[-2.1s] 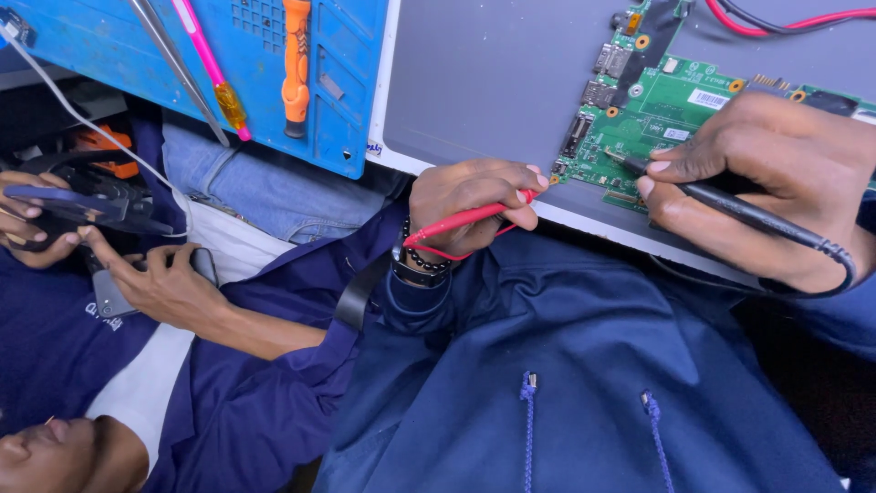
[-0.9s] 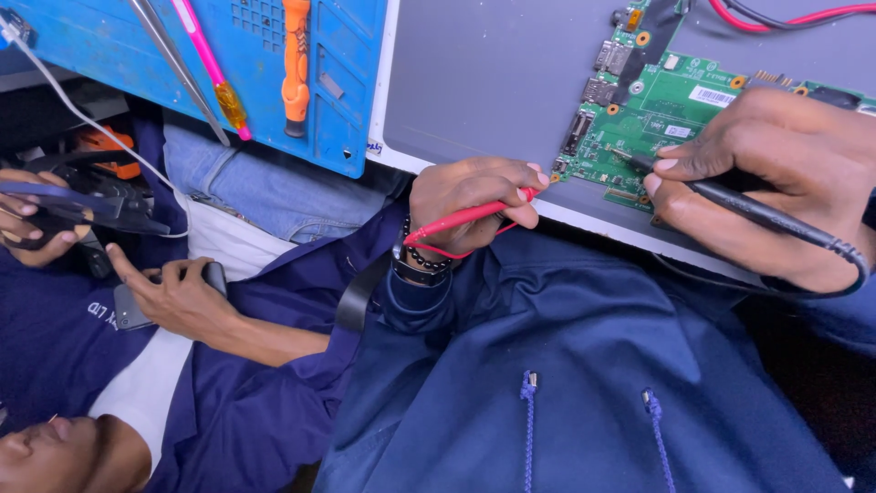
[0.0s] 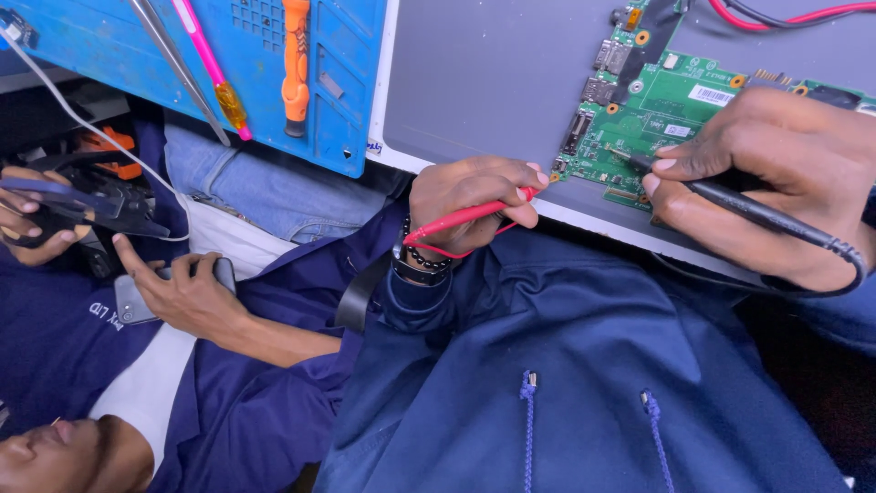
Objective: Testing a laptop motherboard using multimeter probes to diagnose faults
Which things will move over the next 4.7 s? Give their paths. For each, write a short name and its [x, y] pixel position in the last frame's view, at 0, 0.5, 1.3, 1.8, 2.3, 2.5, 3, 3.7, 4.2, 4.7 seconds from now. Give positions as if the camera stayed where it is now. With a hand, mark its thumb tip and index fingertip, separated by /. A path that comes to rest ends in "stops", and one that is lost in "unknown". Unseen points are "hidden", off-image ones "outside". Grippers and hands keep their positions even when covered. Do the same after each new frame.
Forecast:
black multimeter probe: [731, 199] [730, 199] [730, 198] [730, 199] [771, 205] [754, 209] [741, 207] stops
right hand: [641, 176]/[677, 187] [644, 180]/[681, 189] [642, 180]/[680, 189] [640, 180]/[685, 190] [674, 162]/[713, 178] [660, 174]/[701, 188] [650, 181]/[685, 190] stops

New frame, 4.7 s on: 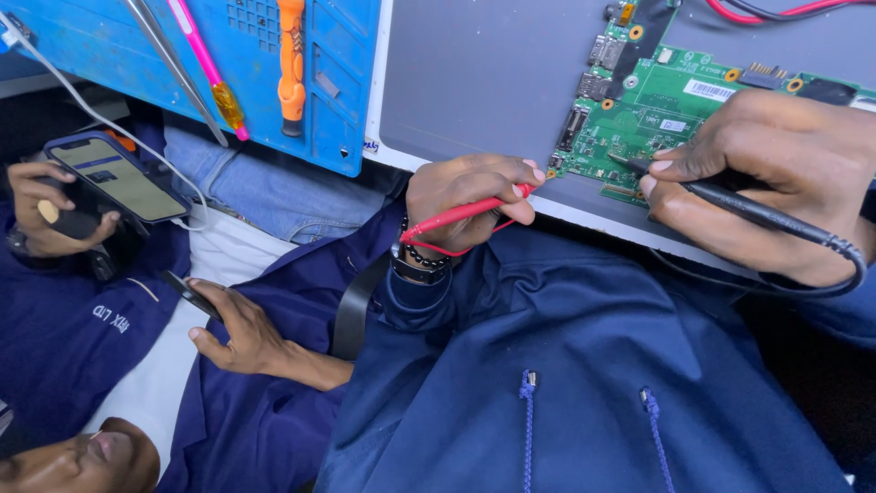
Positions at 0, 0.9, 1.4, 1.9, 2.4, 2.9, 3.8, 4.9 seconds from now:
black multimeter probe: [731, 200] [777, 217] [765, 211] [764, 211] [762, 209] [782, 201] [766, 218] [768, 219]
right hand: [639, 180]/[675, 186] [688, 173]/[721, 184] [675, 169]/[706, 176] [675, 169]/[708, 180] [675, 168]/[708, 179] [689, 170]/[720, 163] [682, 183]/[721, 190] [684, 181]/[721, 186]

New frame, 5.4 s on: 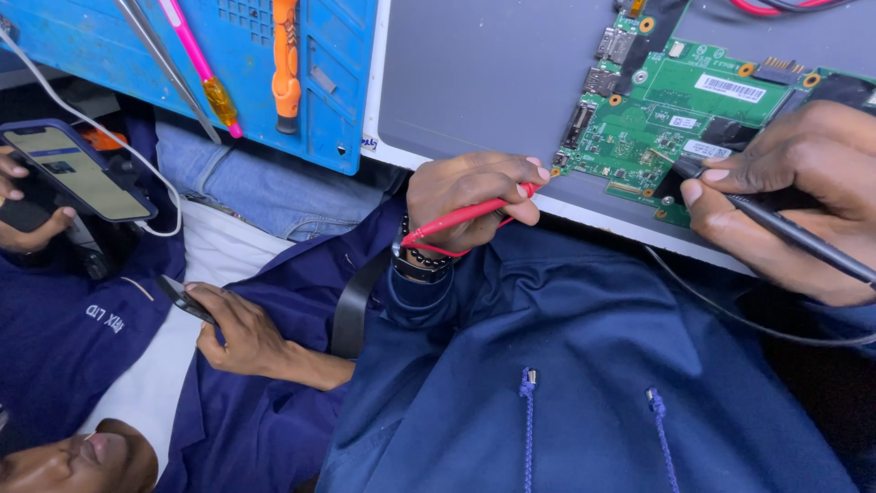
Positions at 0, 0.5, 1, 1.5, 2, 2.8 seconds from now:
black multimeter probe: [772, 222] [768, 220] [801, 227] [786, 225] stops
right hand: [686, 181]/[721, 186] [683, 183]/[720, 182] [717, 177]/[757, 178] [700, 180]/[737, 185] stops

